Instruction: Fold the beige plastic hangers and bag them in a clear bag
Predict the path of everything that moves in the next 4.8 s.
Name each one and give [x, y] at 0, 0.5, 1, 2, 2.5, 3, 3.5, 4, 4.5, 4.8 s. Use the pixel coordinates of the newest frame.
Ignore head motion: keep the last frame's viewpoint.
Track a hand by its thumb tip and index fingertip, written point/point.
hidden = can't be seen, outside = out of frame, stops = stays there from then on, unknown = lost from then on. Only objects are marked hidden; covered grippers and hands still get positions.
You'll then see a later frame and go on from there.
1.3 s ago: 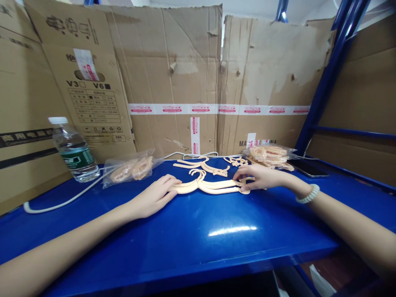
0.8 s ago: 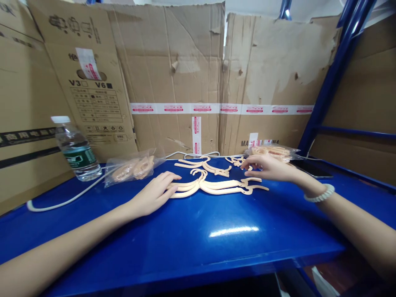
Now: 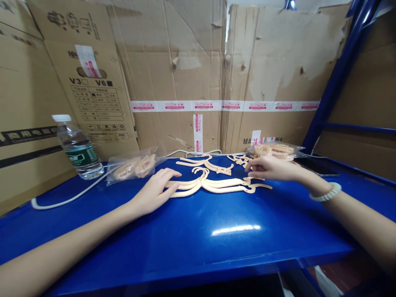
beige plastic hanger: [205, 163] [205, 163] [205, 162] [203, 158] [203, 166] [204, 175] stops
beige hooked hanger arm piece: [227, 169] [227, 169] [225, 168] [245, 156] [251, 151] [259, 164] [256, 163] [252, 160] [247, 167] [247, 166]
left hand: [179, 182]/[182, 178] [179, 181]/[182, 176] [187, 165]/[195, 161] [193, 161]/[191, 164] [187, 182]/[189, 182] [187, 189]/[190, 185] stops
right hand: [250, 174]/[247, 174] [246, 171]/[245, 172] [225, 171]/[216, 168] [249, 153]/[243, 155] [246, 165]/[244, 160] [245, 169]/[244, 168] [247, 167]/[250, 174] [244, 175]/[245, 177] [244, 178]/[246, 180] [243, 180]/[246, 179]

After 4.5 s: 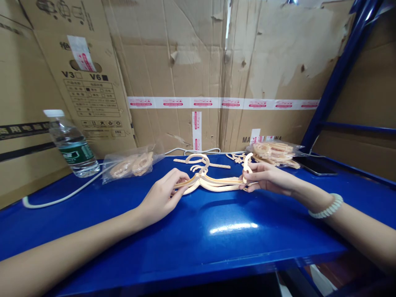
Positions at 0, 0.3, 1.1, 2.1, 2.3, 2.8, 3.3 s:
beige hooked hanger arm piece: [246, 166] [247, 165] [248, 166] [248, 165] [248, 165] [253, 161] [255, 169]
left hand: [186, 185]/[190, 183] [186, 185]/[190, 183] [186, 185]/[191, 184] [186, 186]/[189, 185] [185, 187]/[190, 185] [187, 188]/[191, 185] [176, 194]/[183, 193]
right hand: [244, 177]/[245, 178] [242, 178]/[246, 178] [244, 176]/[248, 176] [243, 178]/[248, 177] [242, 179]/[248, 177] [242, 173]/[249, 173] [259, 162]/[257, 162]

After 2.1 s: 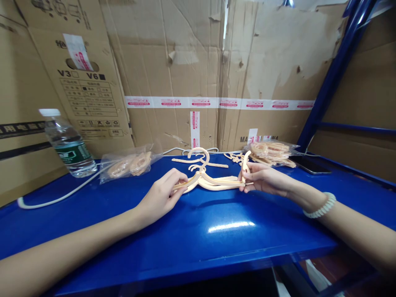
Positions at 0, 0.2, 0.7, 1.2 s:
beige hooked hanger arm piece: [245, 164] [245, 164] [250, 160] [252, 168]
left hand: [184, 185]/[187, 184] [183, 186]/[188, 184] [184, 187]/[189, 184] [174, 194]/[181, 192]
right hand: [240, 177]/[245, 175] [239, 178]/[245, 176] [239, 172]/[246, 172] [256, 161]/[254, 161]

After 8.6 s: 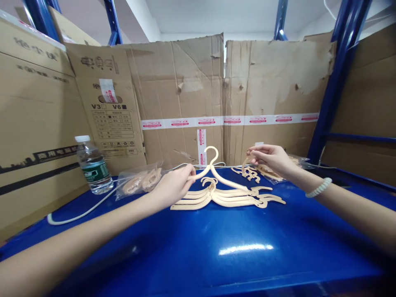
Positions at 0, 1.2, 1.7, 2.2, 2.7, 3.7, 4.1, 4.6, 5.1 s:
beige plastic hanger: [210, 167] [211, 197] [210, 198] [209, 198] [211, 197] [203, 180] [210, 193] [212, 190] [212, 190]
beige hooked hanger arm piece: [251, 154] [254, 173] [255, 180] [252, 180] [253, 178] [262, 171] [262, 188] stops
left hand: [194, 177]/[194, 178] [190, 202]/[192, 202] [190, 203]/[192, 202] [189, 202]/[191, 202] [190, 203]/[193, 204] [193, 199]/[193, 196] [186, 206]/[188, 208] [189, 212]/[192, 215] [190, 211]/[192, 216]
right hand: [251, 152]/[249, 152] [248, 194]/[248, 187] [247, 195]/[251, 195] [247, 195]/[251, 197] [244, 196]/[250, 195] [255, 172]/[251, 175] [267, 192]/[261, 188] [268, 200]/[267, 201] [261, 197]/[259, 192]

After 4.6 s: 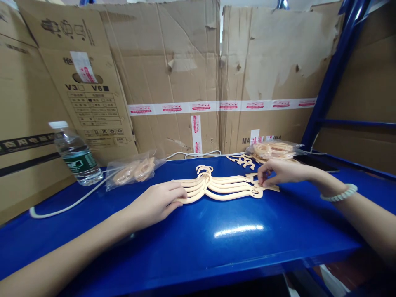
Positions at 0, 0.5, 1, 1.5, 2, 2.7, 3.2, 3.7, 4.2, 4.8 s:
beige plastic hanger: [205, 193] [205, 193] [205, 193] [205, 193] [205, 193] [205, 193] [205, 193] [205, 193] [209, 181] [211, 172]
beige plastic hanger: [206, 187] [206, 187] [206, 187] [206, 187] [206, 187] [206, 187] [206, 187] [206, 187] [209, 177] [211, 169]
beige plastic hanger: [207, 182] [207, 182] [207, 182] [207, 182] [207, 182] [207, 182] [207, 182] [207, 182] [208, 173] [209, 165]
beige plastic hanger: [207, 177] [206, 177] [207, 174] [207, 174] [207, 174] [207, 174] [207, 174] [207, 174] [207, 170] [208, 163]
beige hooked hanger arm piece: [256, 175] [254, 176] [255, 172] [255, 172] [255, 172] [255, 172] [255, 172] [255, 172] [251, 166] [248, 161]
beige hooked hanger arm piece: hidden hidden [233, 157] [233, 157] [233, 157] [233, 158] [228, 162] [225, 158] stops
left hand: [182, 200]/[187, 203] [184, 199]/[186, 204] [186, 198]/[192, 186] [189, 196]/[191, 181] unknown
right hand: [262, 186]/[261, 187] [256, 183]/[253, 178] [235, 197]/[225, 178] [234, 191]/[226, 175] [234, 159]/[237, 155] [230, 162]/[240, 159] [227, 163]/[227, 161] [229, 159]/[224, 155] [227, 186]/[221, 172] [227, 176]/[220, 165]

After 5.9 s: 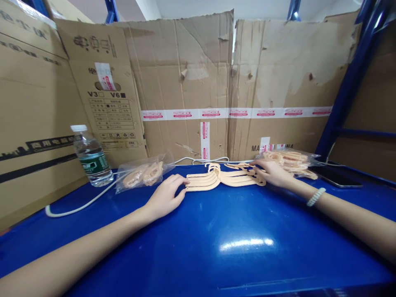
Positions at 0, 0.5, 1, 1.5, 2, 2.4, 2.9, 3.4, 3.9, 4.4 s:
beige hooked hanger arm piece: [234, 166] [234, 166] [234, 166] [234, 166] [234, 166] [234, 166] [238, 165] [208, 168] [202, 211] [202, 216]
left hand: [184, 188]/[190, 186] [199, 209]/[205, 212] [206, 217]/[206, 218] [202, 211]/[206, 212] [200, 211]/[207, 213] [199, 211]/[207, 213] [200, 211]/[208, 212] [206, 199]/[208, 193] [201, 192]/[199, 192] [209, 228]/[210, 210]
right hand: [253, 167]/[249, 166] [250, 167]/[239, 166] [248, 170]/[239, 166] [246, 169]/[239, 166] [252, 168]/[240, 163] [248, 169]/[238, 167] [246, 169]/[237, 164] [225, 183]/[215, 177] [221, 199]/[206, 184] [227, 205]/[218, 180]

